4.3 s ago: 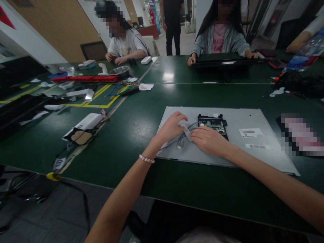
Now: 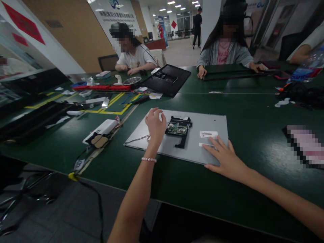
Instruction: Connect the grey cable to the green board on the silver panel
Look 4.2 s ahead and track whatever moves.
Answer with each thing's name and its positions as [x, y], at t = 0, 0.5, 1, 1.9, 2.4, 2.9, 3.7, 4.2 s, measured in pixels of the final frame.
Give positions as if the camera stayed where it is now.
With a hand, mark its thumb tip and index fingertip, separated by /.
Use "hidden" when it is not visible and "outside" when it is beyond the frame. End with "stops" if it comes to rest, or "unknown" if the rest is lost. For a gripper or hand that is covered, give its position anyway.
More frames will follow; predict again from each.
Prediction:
silver metal panel: [181, 135] [167, 131] [165, 128] stops
green circuit board in black bracket: [178, 128] [167, 122] [165, 121] [159, 113] stops
grey cable: [144, 138] [137, 130] [136, 129] [137, 119] [139, 118] [137, 123] stops
long white tape strip: [159, 132] [146, 130] [144, 126] [144, 126] [144, 126] [144, 123] [144, 120] [145, 121]
small white tape piece: [185, 118] [172, 116] [164, 104] stops
left hand: [162, 115]/[164, 113] [171, 121]/[172, 119] [173, 125]/[169, 117] [166, 115]/[164, 114] [167, 110]/[165, 105] [159, 106]/[159, 100] [145, 120]/[146, 116] [145, 120]/[147, 115]
right hand: [207, 167]/[204, 146] [183, 159]/[184, 141] [180, 160]/[181, 140] [181, 157]/[180, 141] stops

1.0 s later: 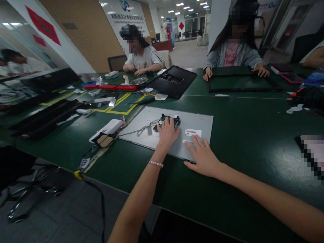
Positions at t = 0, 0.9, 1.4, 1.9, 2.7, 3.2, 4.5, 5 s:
green circuit board in black bracket: [170, 123] [164, 114] stops
grey cable: [140, 130] [142, 120] [144, 120] [142, 125] stops
long white tape strip: [149, 130] [149, 130] [149, 130] [149, 126] [149, 121] [149, 122] [162, 103] [160, 101]
left hand: [178, 127]/[173, 119] [171, 116]/[168, 115] [171, 111]/[170, 106] [163, 107]/[164, 101] [149, 120]/[151, 116] [150, 121]/[152, 116] [159, 105]/[158, 104] [157, 104]/[156, 102]

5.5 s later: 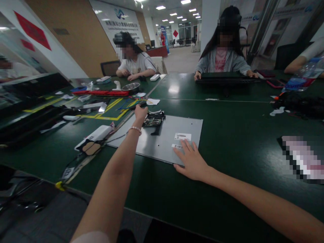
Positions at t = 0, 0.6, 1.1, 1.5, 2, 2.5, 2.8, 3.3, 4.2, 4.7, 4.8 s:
silver metal panel: [159, 136] [160, 142] [165, 146] [172, 147] [181, 149] [191, 153] [198, 156] [206, 156] [218, 157] stops
green circuit board in black bracket: [154, 119] [155, 124] [160, 126] [165, 127] [169, 129] [178, 132] [184, 134] [190, 135] [204, 136] stops
grey cable: [124, 134] [128, 133] [133, 134] [139, 135] [143, 138] [151, 141] [157, 143] [164, 145] [178, 154] [178, 154] [179, 159]
right hand: [174, 166]/[174, 149] [181, 173]/[178, 155] [200, 160]/[198, 144] [220, 145]/[218, 136] [243, 142]/[236, 135] [253, 139]/[245, 135] [260, 138]/[255, 133] [264, 137]/[262, 132] [251, 149]/[255, 140] stops

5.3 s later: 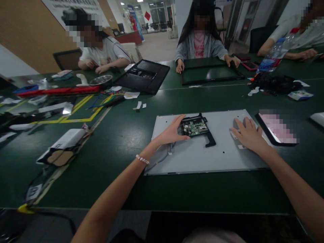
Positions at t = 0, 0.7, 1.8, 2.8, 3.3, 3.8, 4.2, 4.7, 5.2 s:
green circuit board in black bracket: [195, 127] [206, 136] stops
grey cable: [169, 148] [172, 157] [177, 153] stops
long white tape strip: [139, 105] [139, 105] hidden [139, 104] [137, 105] [151, 114] [168, 125] [171, 129] [171, 129]
small white tape piece: [144, 105] [144, 105] [144, 105] [143, 106] [143, 106] [162, 116] [185, 127] [203, 144] [204, 144]
left hand: [188, 139]/[187, 115] [196, 149]/[196, 120] unknown
right hand: [233, 128]/[236, 120] [234, 129]/[237, 120] [233, 130]/[236, 121] [232, 130]/[235, 121] [232, 129]/[235, 121] [232, 130]/[236, 121] [231, 129]/[232, 120] [209, 149]/[203, 142] [211, 146]/[208, 145]

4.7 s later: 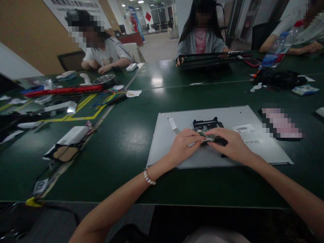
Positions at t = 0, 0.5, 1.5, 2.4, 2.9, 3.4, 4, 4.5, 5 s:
long white tape strip: [173, 124] [173, 124] [173, 124] [173, 124] [174, 127] [183, 140] [183, 142] [184, 144] [185, 145]
small white tape piece: [205, 138] [205, 138] [209, 118] stops
left hand: [202, 141]/[206, 141] [203, 143]/[206, 139] [200, 144]/[207, 138] [170, 124]/[172, 118] [171, 121]/[172, 119] [181, 136]/[181, 135] [178, 139]/[183, 136] [182, 140]/[183, 140] [186, 145]/[184, 140]
right hand: [211, 143]/[204, 136] [213, 140]/[209, 139] [214, 121]/[209, 122] [212, 126]/[207, 125] [212, 129]/[206, 126] [197, 152]/[188, 147] [195, 162]/[186, 155] stops

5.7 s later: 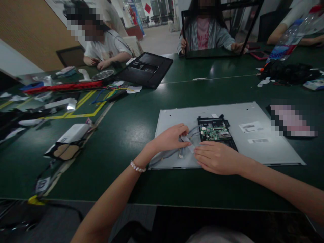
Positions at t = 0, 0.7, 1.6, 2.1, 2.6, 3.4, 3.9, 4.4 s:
silver metal panel: [216, 134] [216, 134] [216, 134] [215, 136] [207, 133] [185, 135] [156, 132] [145, 130]
green circuit board in black bracket: [214, 130] [214, 130] [214, 130] [213, 131] [206, 129] [177, 130] [154, 128] [144, 126]
grey cable: [176, 151] [176, 151] [176, 151] [180, 147] [172, 145] [142, 145] [110, 146] [105, 141]
long white tape strip: [189, 143] [189, 143] [187, 142] [184, 139] [176, 137] [149, 137] [133, 135] [116, 133]
small white tape piece: [214, 116] [214, 116] [214, 116] [214, 116] [207, 115] [183, 116] [162, 116] [151, 114]
left hand: [190, 144]/[187, 138] [189, 143]/[187, 138] [182, 129]/[181, 127] [166, 121]/[167, 113] [162, 118]/[161, 109] [148, 111]/[142, 103] [151, 114]/[143, 105] [154, 119]/[146, 112]
right hand: [199, 163]/[194, 159] [198, 164]/[195, 160] [251, 119]/[250, 111] [250, 119]/[249, 111] [239, 125]/[238, 116] [211, 156]/[203, 132] [178, 153]/[177, 130] [164, 147]/[166, 127]

